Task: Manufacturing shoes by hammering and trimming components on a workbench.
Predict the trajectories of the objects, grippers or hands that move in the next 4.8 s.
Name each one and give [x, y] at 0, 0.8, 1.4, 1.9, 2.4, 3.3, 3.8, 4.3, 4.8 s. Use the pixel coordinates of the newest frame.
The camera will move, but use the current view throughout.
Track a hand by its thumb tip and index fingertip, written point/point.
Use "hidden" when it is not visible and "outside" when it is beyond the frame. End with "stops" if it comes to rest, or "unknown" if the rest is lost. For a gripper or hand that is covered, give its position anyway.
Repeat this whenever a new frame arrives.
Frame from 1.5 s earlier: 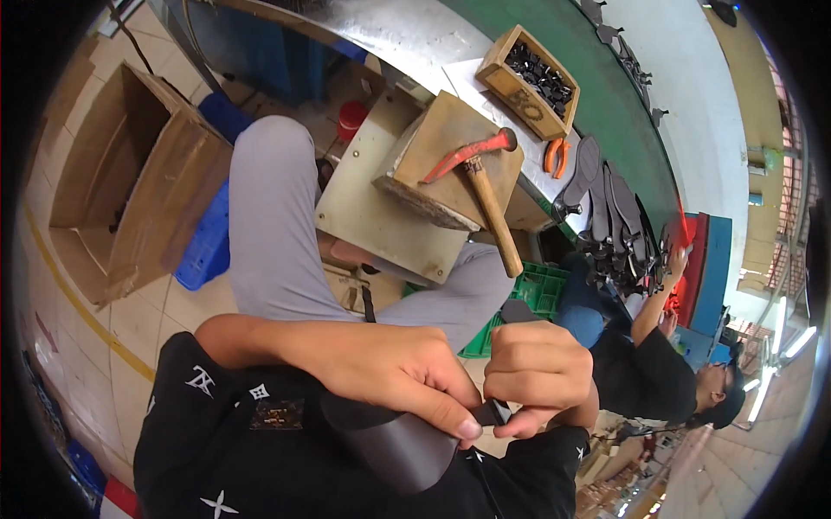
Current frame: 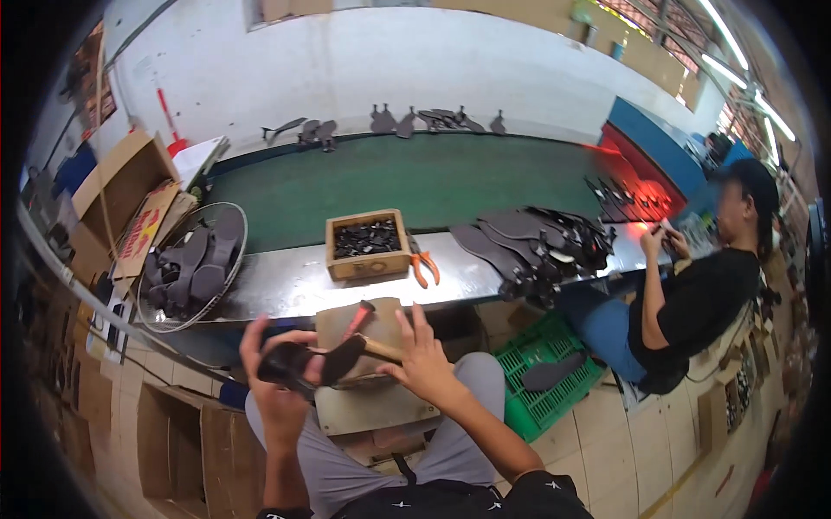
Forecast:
red-headed hammer with wooden handle: [369, 341] [534, 415] [523, 408] [474, 349] [452, 341] [436, 327] [406, 281] [382, 314] [388, 298]
dark gray heeled shoe sole: [312, 363] [359, 337] [359, 337] [359, 337] [359, 337] [359, 337] [370, 360] [385, 386] [384, 386]
small black heel tip: hidden hidden [374, 235] [404, 370] [396, 368] [392, 350] [378, 296] [363, 327] [364, 324]
left hand: [319, 359]/[286, 323] [361, 241]/[360, 237] [373, 234]/[373, 232] [387, 378]/[391, 367] [385, 377]/[381, 364] [361, 331]/[352, 313] [362, 299]/[356, 286] [369, 334]/[362, 322] [372, 334]/[369, 321]
right hand: [378, 361]/[404, 312] [513, 422]/[502, 426] [487, 405]/[475, 394] [414, 374]/[411, 356] [403, 370]/[404, 360] [399, 362]/[401, 351] [384, 303]/[384, 289] [379, 326]/[376, 315] [390, 316]/[388, 319]

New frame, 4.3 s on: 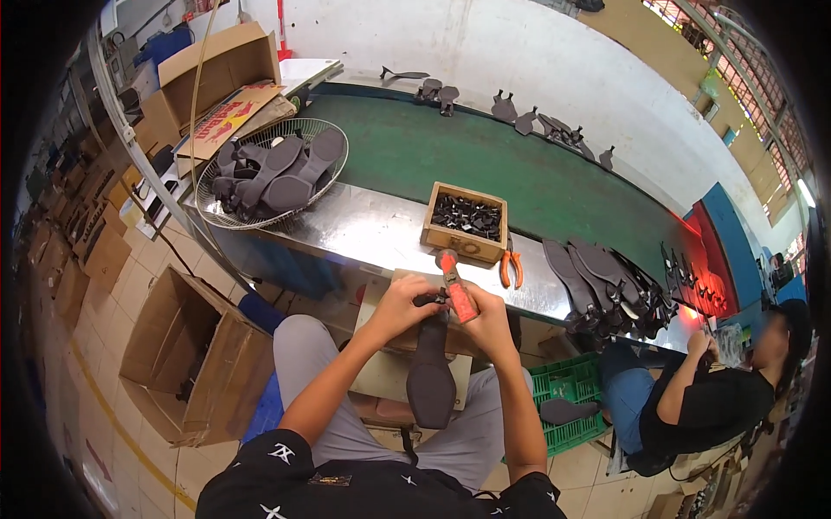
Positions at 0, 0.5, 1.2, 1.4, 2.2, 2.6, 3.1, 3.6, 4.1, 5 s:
red-headed hammer with wooden handle: [458, 293] [480, 283] [480, 305] [569, 344] [469, 302] [429, 330] stops
orange-handled pliers: [510, 263] [510, 263] [510, 263] [510, 263] [510, 263] [510, 263] [510, 263] [510, 263] [510, 263] [543, 335]
dark gray heeled shoe sole: [431, 363] [432, 364] [432, 364] [432, 364] [416, 421] [411, 465] [397, 514] [403, 499] [392, 518] [402, 459]
small black heel tip: [435, 298] [439, 297] [438, 299] [440, 300] [437, 342] [440, 411] [455, 480] [450, 447] [452, 477] [422, 398]
left hand: [439, 308]/[436, 293] [443, 309]/[445, 296] [441, 318]/[440, 277] [441, 322]/[425, 256] [434, 362]/[440, 353] [435, 431]/[429, 444] [423, 495]/[431, 503] [429, 471]/[423, 476] [430, 497]/[417, 497] [421, 414]/[431, 422]
right hand: [452, 304]/[453, 293] [475, 301]/[471, 302] [475, 325]/[477, 313] [525, 353]/[532, 325] [472, 321]/[480, 293] [446, 410]/[437, 374] [448, 502]/[449, 462] [453, 469]/[436, 435] [454, 489]/[442, 465] [544, 349]/[524, 356]

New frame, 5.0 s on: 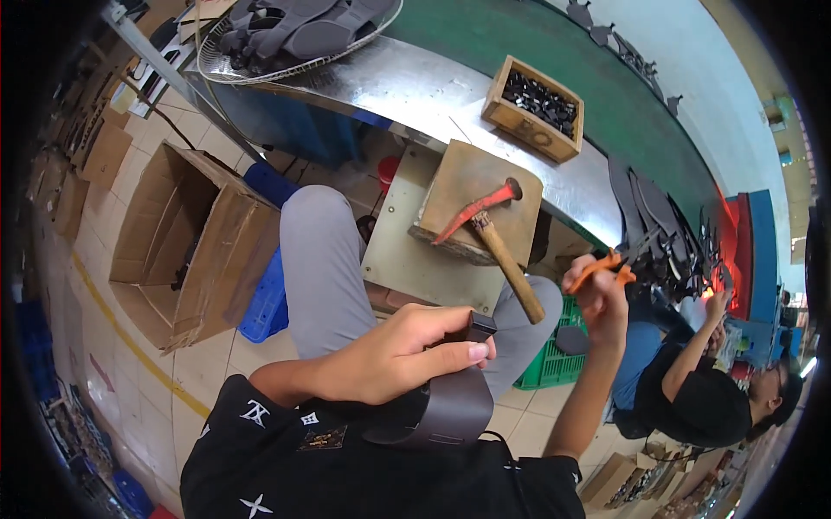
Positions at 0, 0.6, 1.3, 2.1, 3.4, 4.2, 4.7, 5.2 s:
red-headed hammer with wooden handle: [484, 226] [484, 226] [484, 226] [484, 226] [484, 226] [484, 226] [484, 226] [469, 236]
orange-handled pliers: [608, 266] [549, 367] [556, 370] [560, 375] [552, 348] [581, 174] stops
dark gray heeled shoe sole: [441, 400] [455, 422] [448, 423] [450, 423] [447, 389] hidden hidden hidden
dark gray heeled shoe sole: hidden hidden hidden hidden hidden [680, 233] [719, 204] [473, 231]
small black heel tip: [482, 323] [490, 352] [491, 351] [493, 350] [481, 319] hidden hidden hidden
left hand: [483, 348]/[485, 354] [499, 383]/[463, 379] [481, 380]/[479, 375] [481, 381]/[481, 374] [474, 344]/[460, 339] [225, 71]/[240, 73] [551, 167]/[590, 136] [495, 184]/[432, 88]
right hand: [607, 284]/[581, 283] [561, 404]/[556, 375] [553, 412]/[564, 377] [558, 417]/[564, 379] [555, 385]/[556, 354] [679, 236]/[686, 248] [742, 200]/[731, 203] [479, 300]/[503, 266]

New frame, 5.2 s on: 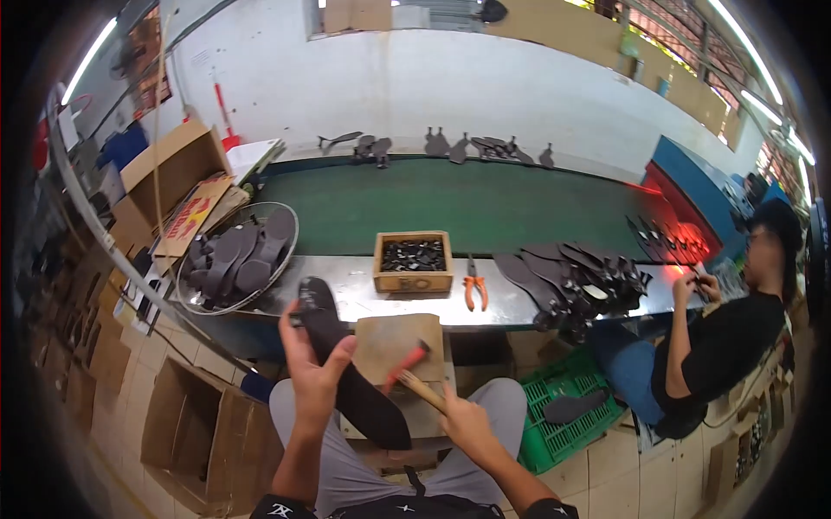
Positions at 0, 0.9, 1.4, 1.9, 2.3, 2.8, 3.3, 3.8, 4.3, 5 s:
red-headed hammer with wooden handle: [412, 378] [530, 434] [554, 375] [518, 317] [500, 332] [475, 314] [513, 358] [476, 360] [458, 322] [400, 323]
dark gray heeled shoe sole: [344, 370] [391, 366] [391, 366] [391, 366] [391, 366] [391, 366] [391, 366] [391, 366] [391, 369] [396, 397]
small black heel tip: hidden hidden hidden [432, 341] [428, 376] [398, 356] [396, 373] [418, 384] [422, 344] [408, 338]
left hand: [352, 339]/[302, 300] [403, 261]/[404, 259] [391, 253]/[391, 246] [416, 339]/[415, 322] [417, 381]/[408, 366] [396, 338]/[388, 327] [391, 374]/[394, 364] [401, 402]/[415, 392] [395, 313]/[392, 297] [401, 345]/[396, 329]
right hand: [440, 420]/[445, 386] [496, 443]/[499, 447] [510, 384]/[513, 401] [455, 351]/[453, 330] [430, 381]/[429, 368] [424, 357]/[427, 352] [470, 377]/[463, 374] [434, 388]/[430, 380] [430, 348]/[427, 341] [406, 338]/[405, 326]

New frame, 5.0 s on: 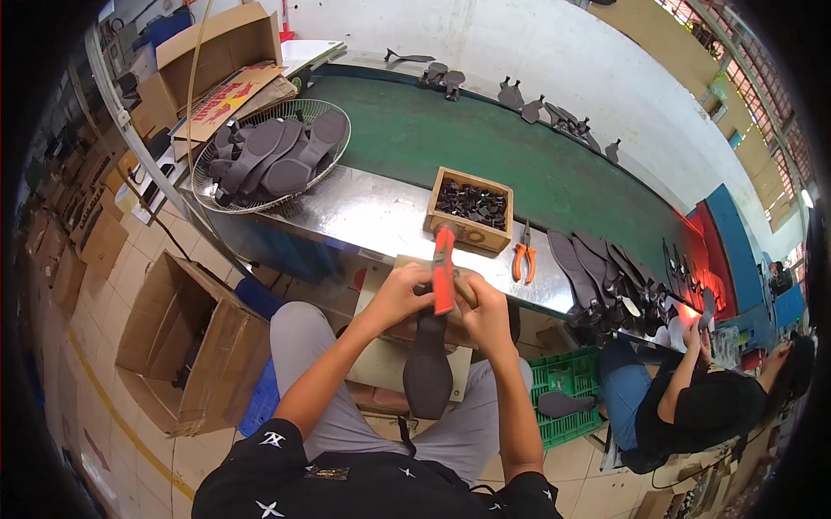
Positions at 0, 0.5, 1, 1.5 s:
red-headed hammer with wooden handle: [448, 274] [492, 280] [566, 320] [472, 306]
left hand: [443, 299]/[442, 280] [444, 298]/[446, 285] [444, 307]/[430, 245] [441, 307]/[444, 281]
right hand: [452, 293]/[456, 281] [483, 323]/[485, 303] [519, 351]/[533, 320] [472, 343]/[477, 330]

